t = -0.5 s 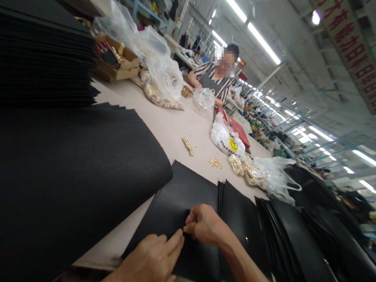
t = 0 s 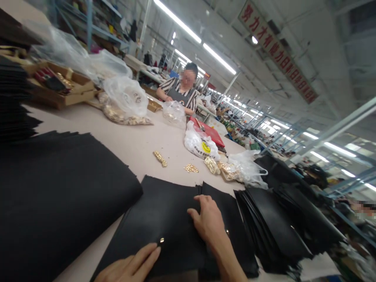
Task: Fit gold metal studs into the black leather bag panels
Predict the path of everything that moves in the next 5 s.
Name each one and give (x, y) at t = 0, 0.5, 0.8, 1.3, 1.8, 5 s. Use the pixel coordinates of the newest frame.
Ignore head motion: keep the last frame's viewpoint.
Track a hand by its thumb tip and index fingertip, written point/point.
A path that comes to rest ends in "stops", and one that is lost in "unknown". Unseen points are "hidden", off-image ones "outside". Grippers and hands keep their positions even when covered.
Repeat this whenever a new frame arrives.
black leather panel: (162, 229) (219, 224) (231, 226) stops
gold metal stud: (162, 240) (220, 235) hidden hidden hidden hidden
right hand: (191, 211)/(194, 201) (246, 218)/(242, 208) (220, 245)/(215, 238) outside (48, 218)/(52, 220) (176, 187)/(174, 187)

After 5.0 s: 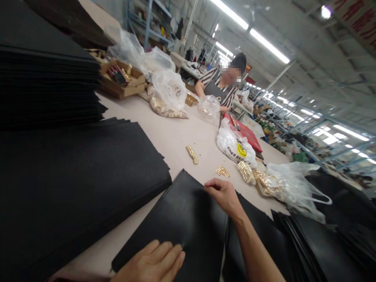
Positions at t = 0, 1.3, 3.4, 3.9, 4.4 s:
black leather panel: hidden (174, 231) (185, 234) outside outside
gold metal stud: hidden (181, 252) (182, 243) (218, 275) outside
right hand: (207, 188)/(204, 187) (187, 250)/(181, 245) (228, 243)/(228, 220) (259, 255)/(254, 231) outside

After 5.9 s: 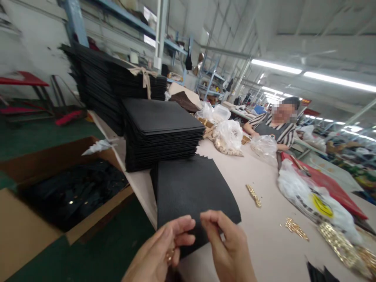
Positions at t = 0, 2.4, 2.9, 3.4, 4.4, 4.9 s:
black leather panel: (194, 196) (260, 265) (263, 272) (266, 281) (267, 279) (269, 277)
right hand: (206, 223)/(199, 224) (320, 264)/(306, 248) (284, 221)/(279, 220) (284, 235)/(279, 233) outside outside

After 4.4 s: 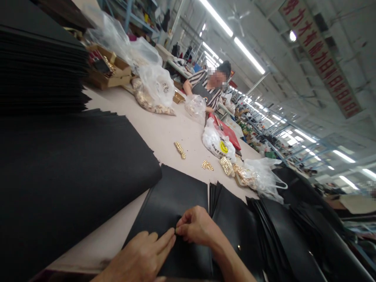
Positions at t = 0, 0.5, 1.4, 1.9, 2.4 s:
black leather panel: (173, 218) (175, 216) (261, 259) (247, 253) (247, 253)
gold metal stud: (176, 230) (174, 230) (258, 264) hidden hidden
handful of gold studs: hidden hidden (159, 265) outside hidden
left hand: (155, 278)/(176, 238) (148, 263)/(175, 241) (145, 219)/(175, 210) outside/(148, 220) unknown
right hand: (179, 232)/(177, 233) (177, 232)/(180, 230) (261, 239)/(256, 229) (122, 262)/(121, 259) (82, 201)/(86, 201)

